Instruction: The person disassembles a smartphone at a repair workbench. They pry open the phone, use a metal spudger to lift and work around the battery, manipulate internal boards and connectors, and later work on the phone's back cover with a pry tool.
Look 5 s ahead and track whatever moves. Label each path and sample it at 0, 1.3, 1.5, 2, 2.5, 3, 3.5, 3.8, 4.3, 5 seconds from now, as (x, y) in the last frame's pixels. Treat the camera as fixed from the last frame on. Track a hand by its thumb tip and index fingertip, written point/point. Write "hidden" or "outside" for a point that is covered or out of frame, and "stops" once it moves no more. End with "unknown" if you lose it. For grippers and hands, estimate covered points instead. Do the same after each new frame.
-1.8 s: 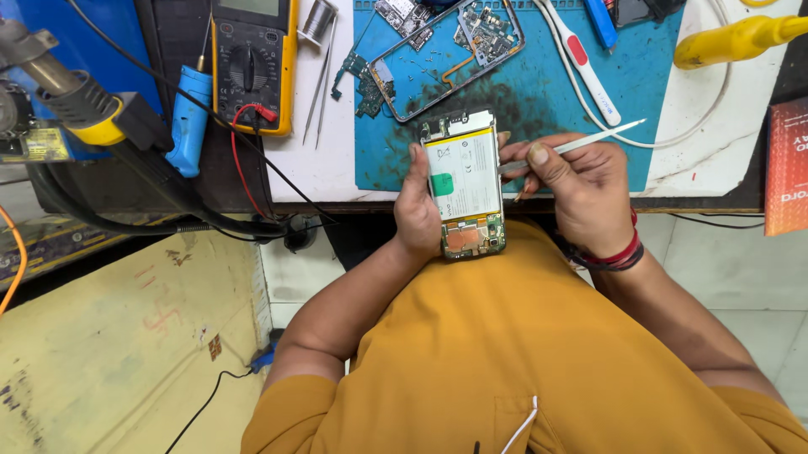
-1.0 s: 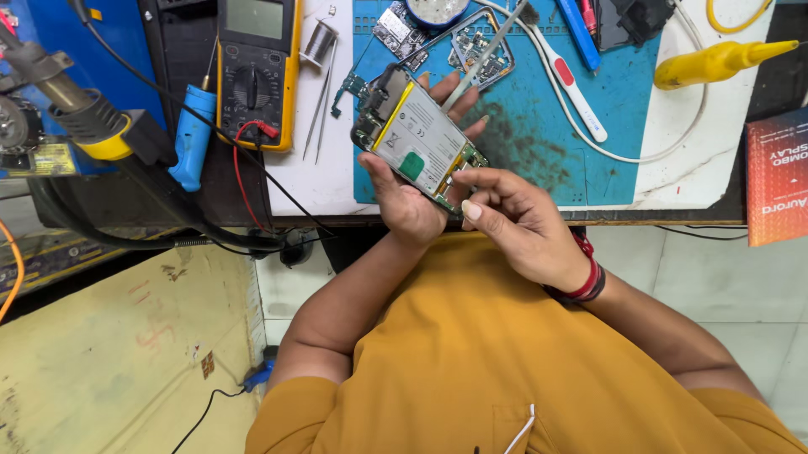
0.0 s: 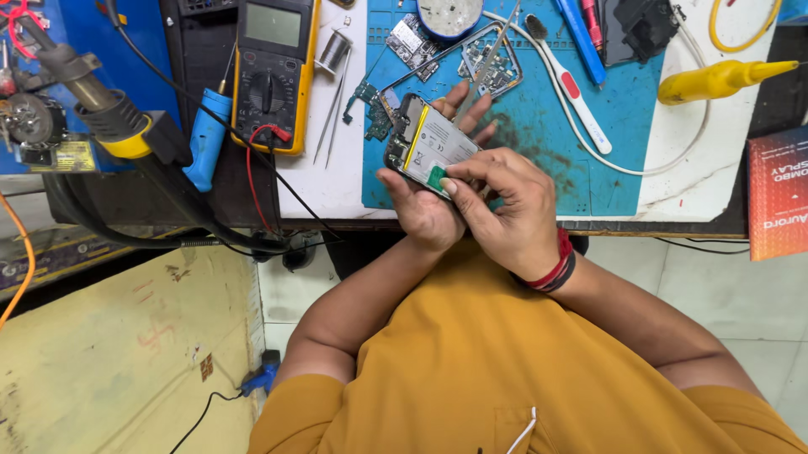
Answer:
opened smartphone with exposed battery: (436, 154) (462, 152) (475, 158) (493, 190) (491, 199) (482, 208) (491, 215) (487, 215) (493, 218) (494, 226)
flat metal spudger: (490, 57) (521, 66) (520, 89) (561, 145) (551, 147) (526, 157) (532, 171) (528, 157) (539, 161) (564, 172)
left hand: (374, 175)/(442, 95) (410, 168)/(486, 83) (432, 172)/(495, 100) (455, 179)/(524, 151) (454, 169)/(524, 140) (453, 192)/(508, 152) (475, 201)/(509, 165) (467, 198)/(506, 150) (499, 223)/(511, 164) (493, 249)/(523, 195)
right hand: (450, 185)/(454, 168) (472, 204)/(487, 160) (461, 205)/(491, 191) (476, 225)/(503, 227) (478, 256)/(513, 240) (473, 265)/(505, 245) (489, 253)/(523, 264) (497, 250)/(516, 246) (477, 268)/(517, 265) (483, 267)/(489, 259)

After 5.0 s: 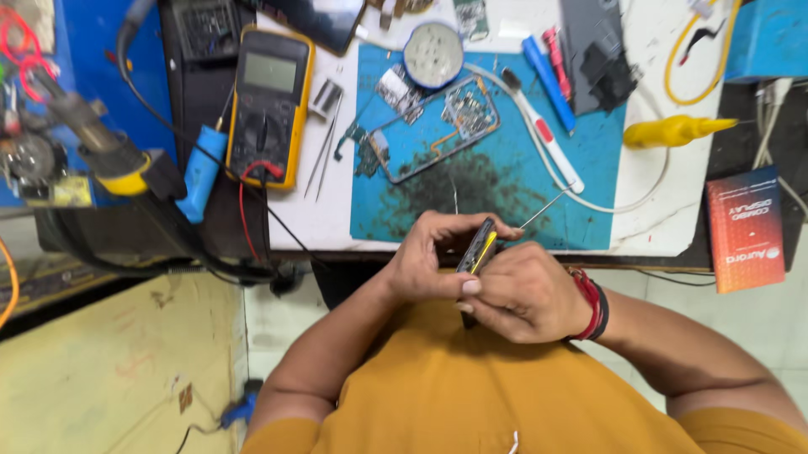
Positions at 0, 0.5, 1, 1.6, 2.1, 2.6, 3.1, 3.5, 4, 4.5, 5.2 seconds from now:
opened smartphone with exposed battery: (476, 262) (479, 273) (467, 238) (475, 217) (482, 218) (478, 220) (481, 230) (482, 215) (472, 200) (462, 175) (460, 165)
flat metal spudger: (539, 213) (539, 230) (524, 172) (528, 114) (536, 109) (530, 116) (560, 141) (542, 127) (517, 133) (494, 98) (492, 95)
left hand: (475, 285)/(503, 233) (474, 293)/(510, 245) (450, 272)/(486, 197) (443, 279)/(473, 172) (444, 287)/(476, 173) (434, 285)/(470, 176) (445, 288)/(490, 181) (450, 256)/(488, 162) (436, 236)/(474, 150) (432, 188)/(457, 119) (409, 141)/(439, 107)
right hand: (465, 302)/(471, 295) (472, 307)/(494, 313) (466, 291)/(481, 261) (472, 259)/(486, 237) (474, 254)/(490, 234) (503, 251)/(504, 232) (490, 253)/(492, 233) (483, 258)/(516, 261) (479, 239)/(483, 231) (472, 225)/(486, 209) (472, 212)/(479, 206)

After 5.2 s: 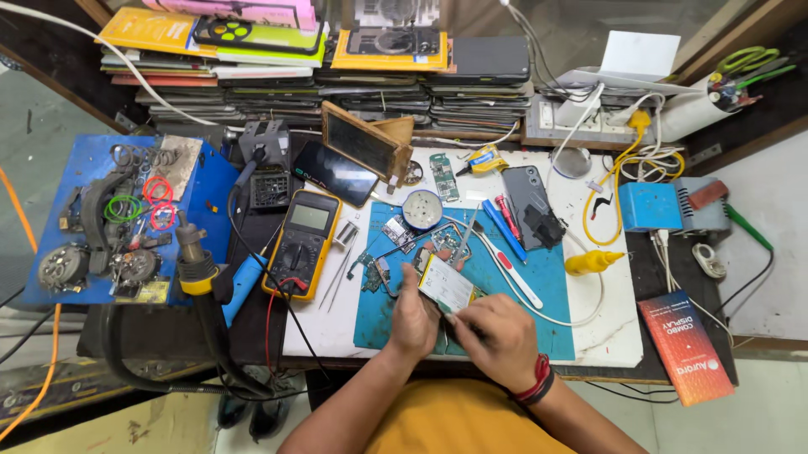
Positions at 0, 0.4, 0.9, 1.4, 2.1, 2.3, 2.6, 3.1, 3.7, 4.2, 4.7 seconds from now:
opened smartphone with exposed battery: (446, 285) (455, 289) (450, 291) (454, 294) (456, 315) (461, 318) (449, 324) (431, 294) (433, 299) (437, 299) (453, 325)
flat metal spudger: (466, 237) (484, 250) (486, 260) (486, 281) (510, 266) (523, 267) (599, 244) (527, 257) stops
left hand: (407, 267)/(429, 246) (441, 296)/(456, 262) (434, 302)/(455, 267) (442, 310)/(461, 275) (427, 309)/(461, 270) (429, 314)/(469, 273) (418, 317)/(461, 278) (409, 294)/(423, 260) (426, 305)/(430, 267) (430, 314)/(435, 271) (452, 342)/(465, 289)
right hand: (457, 321)/(462, 315) (456, 335)/(461, 327) (448, 328)/(457, 315) (447, 337)/(459, 331) (502, 288)/(498, 274) (519, 268)/(506, 274) (606, 235)/(587, 243) (439, 333)/(443, 316) (453, 326)/(455, 304) (446, 329)/(447, 318) (458, 355)/(463, 348)

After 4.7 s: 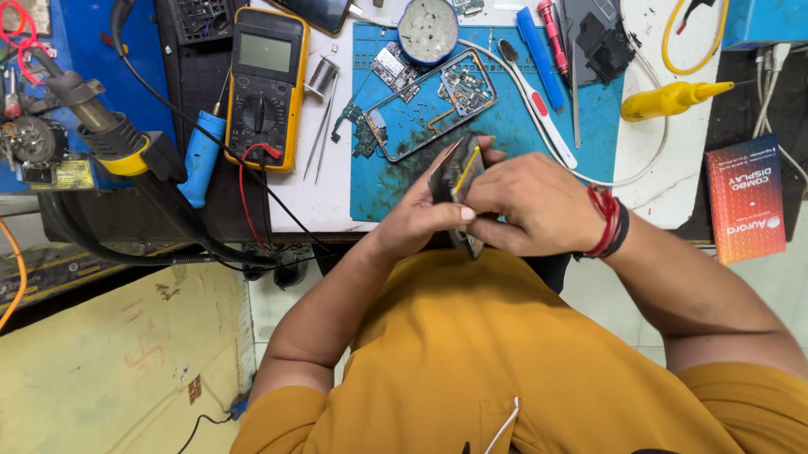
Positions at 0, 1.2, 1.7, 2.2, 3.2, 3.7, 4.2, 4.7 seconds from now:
opened smartphone with exposed battery: (466, 192) (482, 215) (469, 213) (460, 205) (479, 255) (488, 252) (489, 257) (494, 260)
left hand: (464, 212)/(483, 144) (472, 244)/(501, 166) (471, 220)/(494, 189) (471, 220)/(482, 175) (480, 263)/(510, 215) (485, 270)/(516, 227) (488, 275)/(516, 229) (491, 282)/(519, 227)
right hand: (471, 227)/(478, 219) (482, 251)/(506, 241) (460, 256)/(486, 244) (455, 250)/(482, 226) (477, 275)/(501, 277) (482, 279)/(491, 284) (485, 283)/(498, 290) (487, 288)/(503, 292)

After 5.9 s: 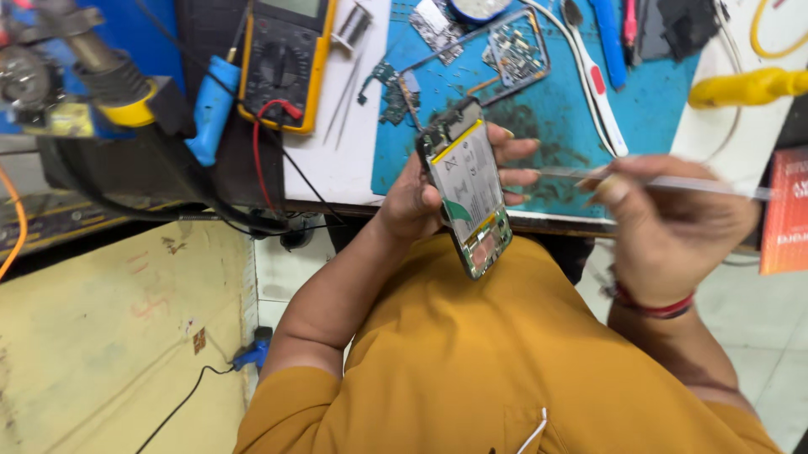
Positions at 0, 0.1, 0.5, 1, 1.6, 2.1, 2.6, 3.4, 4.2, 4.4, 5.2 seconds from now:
opened smartphone with exposed battery: (466, 185) (467, 183) (467, 183) (463, 179) (465, 176) (479, 189) (481, 186) (457, 178) (442, 173) (433, 165) (426, 161)
flat metal spudger: (656, 183) (622, 225) (562, 249) (562, 234) (595, 230) (565, 222) (572, 216) (571, 254) (538, 292) (524, 279) (510, 255)
left hand: (431, 195)/(501, 131) (434, 200)/(498, 132) (442, 209)/(492, 130) (435, 208)/(484, 125) (439, 210)/(488, 118) (447, 228)/(512, 137) (451, 229)/(515, 136) (473, 240)/(460, 122) (489, 221)/(422, 129) (490, 211)/(408, 130) (495, 199)/(390, 140)
right hand: (613, 179)/(624, 167) (579, 223)/(588, 208) (519, 235)/(535, 221) (527, 232)/(537, 216) (555, 220)/(561, 205) (522, 214)/(532, 193) (527, 207)/(539, 188) (522, 234)/(523, 228) (505, 268)/(517, 259) (508, 254)/(507, 250) (504, 242)/(500, 238)

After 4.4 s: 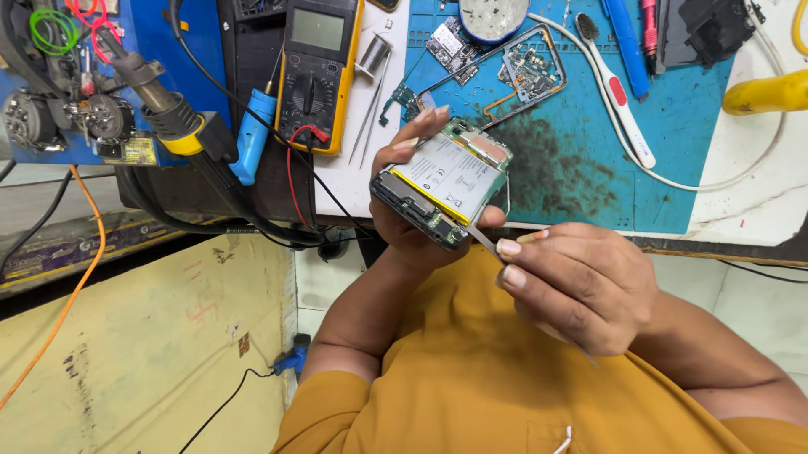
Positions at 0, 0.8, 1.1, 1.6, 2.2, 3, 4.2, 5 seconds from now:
opened smartphone with exposed battery: (444, 182) (436, 178) (440, 177) (436, 173) (432, 165) (431, 155) (450, 167) (457, 163)
flat metal spudger: (530, 293) (519, 268) (570, 268) (524, 279) (512, 264) (514, 242) (546, 218) (554, 202)
left hand: (502, 225)/(419, 149) (505, 213)/(400, 160) (504, 213)/(407, 154) (499, 203)/(402, 156) (491, 191)/(396, 151) (480, 179)/(394, 135) (510, 199)/(428, 135) (510, 186)/(445, 118)
right hand: (519, 267)/(514, 264) (517, 255)/(509, 251) (540, 239)/(536, 239) (517, 226)/(494, 217) (507, 221)/(491, 208) (503, 199)/(487, 185) (507, 198)/(493, 189) (512, 182)/(505, 175)

